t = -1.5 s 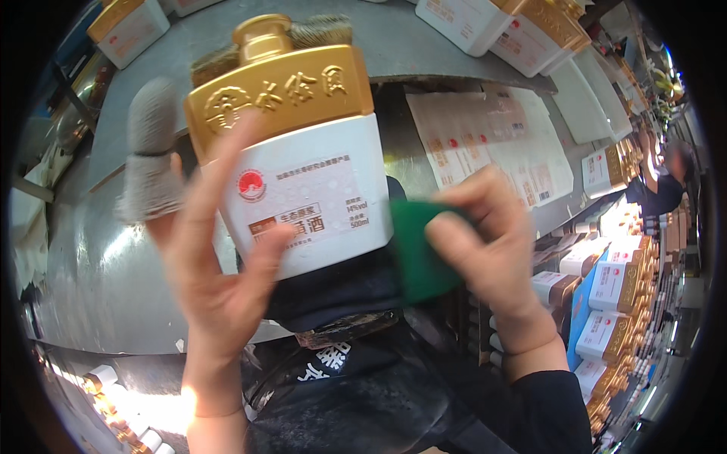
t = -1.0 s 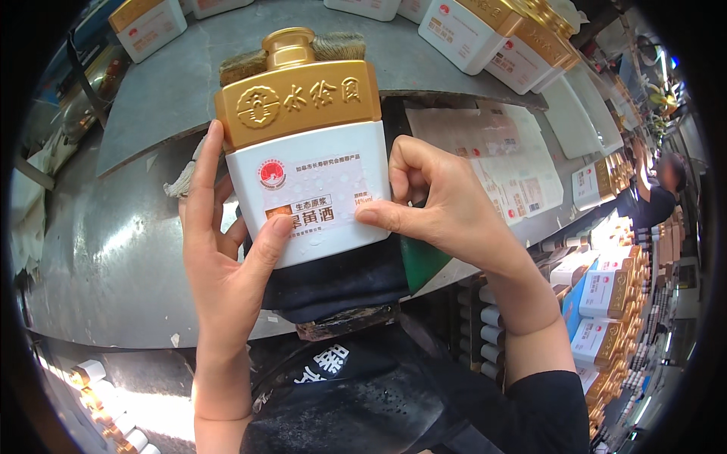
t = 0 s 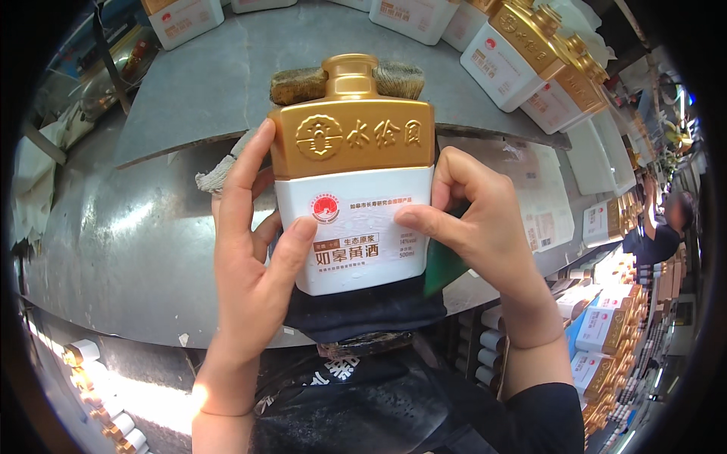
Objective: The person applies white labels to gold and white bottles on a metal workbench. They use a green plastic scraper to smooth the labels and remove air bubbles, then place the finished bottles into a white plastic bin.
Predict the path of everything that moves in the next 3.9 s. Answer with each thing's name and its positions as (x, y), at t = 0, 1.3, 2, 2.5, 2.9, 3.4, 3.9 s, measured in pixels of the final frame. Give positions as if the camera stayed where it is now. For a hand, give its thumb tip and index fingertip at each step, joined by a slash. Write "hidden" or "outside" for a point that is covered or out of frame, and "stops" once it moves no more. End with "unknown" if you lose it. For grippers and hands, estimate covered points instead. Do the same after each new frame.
green plastic scraper: (445, 261) (367, 201) (505, 199) (528, 199) (527, 174) (509, 174) (510, 168)
left hand: (330, 222)/(262, 123) (210, 236)/(219, 193) (179, 253)/(186, 214) (183, 205)/(185, 176) (171, 208)/(171, 180) (192, 218)/(199, 189) (202, 231)/(209, 203)
right hand: (399, 214)/(443, 209) (415, 217)/(409, 203) (301, 334)/(325, 316) (524, 162)/(517, 157) (506, 151)/(503, 131) (493, 146)/(491, 137) (502, 137)/(504, 130)

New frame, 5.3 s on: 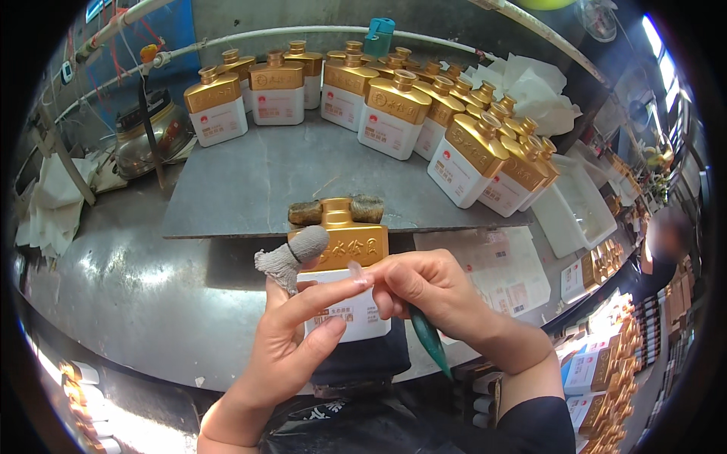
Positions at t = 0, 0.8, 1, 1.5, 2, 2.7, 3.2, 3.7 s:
green plastic scraper: (429, 338) (427, 346) (425, 342) (418, 291) (400, 271) (411, 265) (409, 266) (410, 246)
small clear decal: (357, 271) (364, 283) (356, 284) (345, 242) (333, 227) hidden hidden hidden
left hand: (339, 325)/(363, 282) (341, 328)/(357, 285) (328, 310)/(338, 273) (328, 246)/(317, 245) (327, 218)/(319, 195) (334, 235)/(326, 212) (327, 233)/(329, 210) (322, 228)/(325, 211)
right hand: (386, 269)/(350, 279) (371, 291)/(375, 283) (369, 289)/(373, 277) (366, 239)/(376, 236) (351, 226)/(362, 229) (359, 222)/(368, 225) (355, 224)/(364, 224) (357, 222)/(358, 209)

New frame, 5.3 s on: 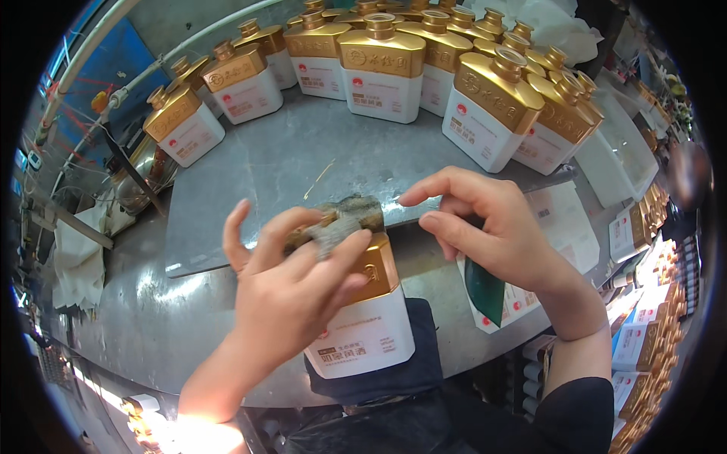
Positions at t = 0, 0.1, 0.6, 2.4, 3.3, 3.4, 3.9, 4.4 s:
green plastic scraper: (485, 289) (512, 276) (519, 299) hidden hidden hidden (619, 292) (553, 243)
gold and white bottle: hidden hidden hidden outside outside outside (319, 445) (370, 324)
left hand: (340, 272)/(348, 240) (301, 283)/(308, 249) (354, 240)/(358, 230) outside outside outside (195, 373)/(216, 322) (242, 279)/(266, 261)
right hand: (436, 220)/(419, 204) (463, 210)/(446, 195) (479, 238)/(465, 224) (443, 154)/(430, 168) (450, 218)/(428, 232) (506, 217)/(484, 228) (637, 264)/(625, 266) (557, 216)/(551, 202)

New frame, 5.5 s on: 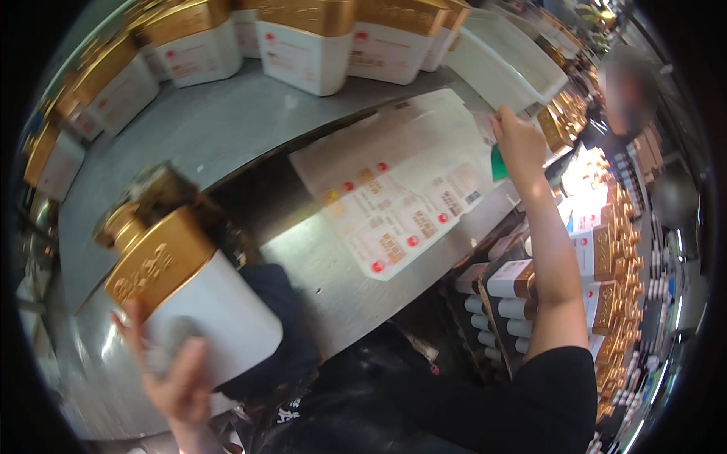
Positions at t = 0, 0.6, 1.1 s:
green plastic scraper: (499, 163) (292, 379) (290, 353)
gold and white bottle: (193, 297) hidden (88, 371)
translucent label with barcode: (498, 120) (160, 391) (166, 359)
left hand: (195, 370)/(193, 340) (240, 360)/(134, 301) (166, 327)/(111, 274)
right hand: (490, 119)/(500, 121) (211, 316)/(229, 310) (218, 303)/(223, 210)

